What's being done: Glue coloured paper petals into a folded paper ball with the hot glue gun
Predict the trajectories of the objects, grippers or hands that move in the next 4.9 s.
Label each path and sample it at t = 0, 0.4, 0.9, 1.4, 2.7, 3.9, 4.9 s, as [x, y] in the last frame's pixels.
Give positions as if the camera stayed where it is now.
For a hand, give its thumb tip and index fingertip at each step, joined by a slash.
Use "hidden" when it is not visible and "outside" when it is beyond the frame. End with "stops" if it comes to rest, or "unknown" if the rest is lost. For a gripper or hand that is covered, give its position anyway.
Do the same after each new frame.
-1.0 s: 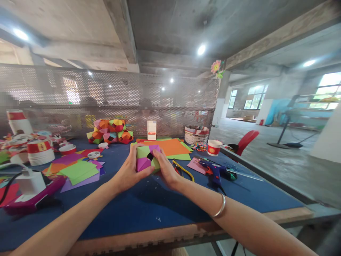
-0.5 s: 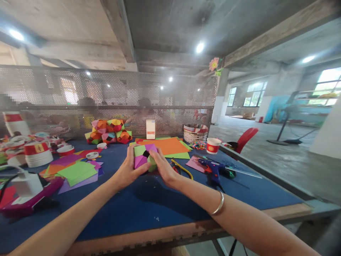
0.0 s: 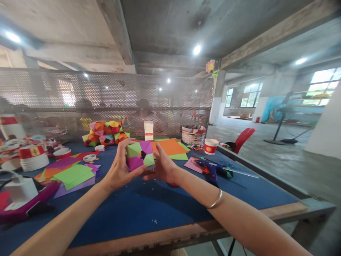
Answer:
multicoloured folded paper ball: [140, 155] [141, 154] [142, 154] [142, 154] [145, 158] [142, 163] [145, 157]
left hand: [145, 164]/[136, 144] [141, 159]/[133, 137] [141, 150]/[139, 140] [141, 151]/[139, 143] [145, 157]/[142, 144] [138, 151]/[143, 151] [149, 167]/[144, 148]
right hand: [154, 141]/[140, 154] [146, 150]/[144, 149] [145, 156]/[147, 140] unknown

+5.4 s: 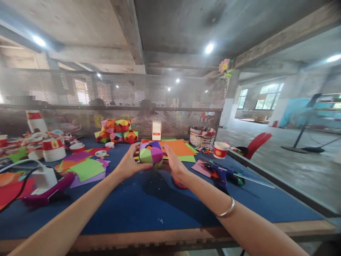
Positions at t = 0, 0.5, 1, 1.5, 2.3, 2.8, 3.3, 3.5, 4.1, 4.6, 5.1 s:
multicoloured folded paper ball: [151, 154] [123, 140] stops
red and yellow scissors: [178, 181] [178, 181] [178, 181] [178, 181] [178, 181] [183, 178] [185, 178] [185, 179] [210, 187] [317, 181] [283, 200]
left hand: [154, 164]/[144, 145] [131, 141]/[114, 138] [131, 141]/[118, 138] unknown

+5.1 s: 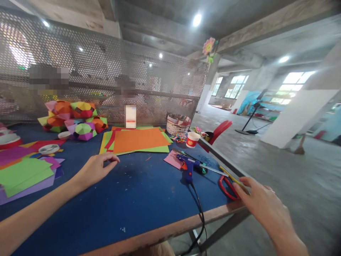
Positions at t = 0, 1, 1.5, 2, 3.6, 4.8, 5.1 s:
black and green paper trimmer: [197, 167] [197, 165] [194, 161] [197, 146] [173, 182] stops
orange and green paper sheets: [140, 140] [140, 140] [140, 140] [140, 140] hidden [114, 204] [113, 205]
red paper sheet: [110, 141] [110, 141] [110, 141] [110, 141] [110, 141] [128, 136] [125, 125]
right hand: [236, 182]/[238, 181] [201, 166]/[195, 161] [199, 166]/[197, 165] [202, 152]/[203, 158] [161, 146]/[157, 144] [138, 135]/[139, 137] [136, 134]/[139, 135]

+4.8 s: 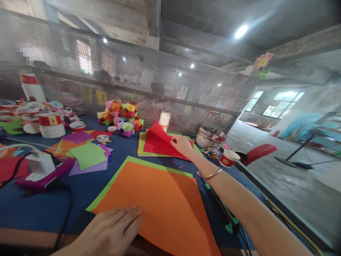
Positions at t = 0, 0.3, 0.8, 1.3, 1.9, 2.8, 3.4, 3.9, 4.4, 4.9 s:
orange and green paper sheets: [157, 203] [156, 203] [85, 227] stops
red paper sheet: [163, 140] [165, 130] [150, 188] [149, 194] [147, 202] stops
left hand: [125, 224]/[144, 219] [123, 224]/[143, 219] [123, 232]/[138, 227] unknown
right hand: [173, 141]/[172, 143] [174, 140]/[175, 142] [153, 220]/[153, 217] unknown

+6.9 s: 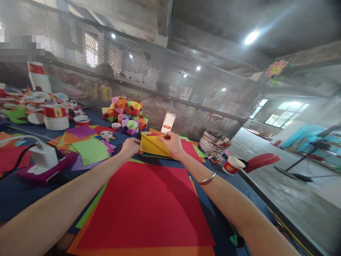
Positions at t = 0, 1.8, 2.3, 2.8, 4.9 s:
orange and green paper sheets: [149, 251] [149, 251] [149, 251] [149, 251] [160, 153]
red paper sheet: [149, 204] [149, 204] [149, 204] [149, 204] [98, 145]
yellow paper sheet: [153, 146] [154, 150] [146, 172] [146, 200] hidden
left hand: [145, 149]/[144, 144] [153, 155]/[151, 148] [117, 193]/[126, 162] [110, 201]/[111, 175] unknown
right hand: [158, 137]/[162, 140] [162, 149]/[157, 146] [160, 148]/[158, 148] [176, 171]/[172, 157] [195, 176]/[194, 179]

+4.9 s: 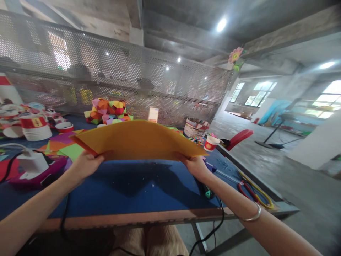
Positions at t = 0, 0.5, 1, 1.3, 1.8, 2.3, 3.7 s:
orange and green paper sheets: [144, 142] [97, 175] hidden hidden hidden hidden hidden
red paper sheet: [85, 144] [57, 182] hidden hidden hidden hidden hidden
yellow paper sheet: hidden [150, 218] [164, 146] [172, 152] [180, 154] [182, 152] [150, 166]
right hand: [174, 154]/[174, 157] [169, 239]/[141, 234] [191, 157]/[185, 155] [192, 155]/[187, 150] [198, 155]/[194, 149] [198, 155]/[193, 149] [174, 164]/[169, 160]

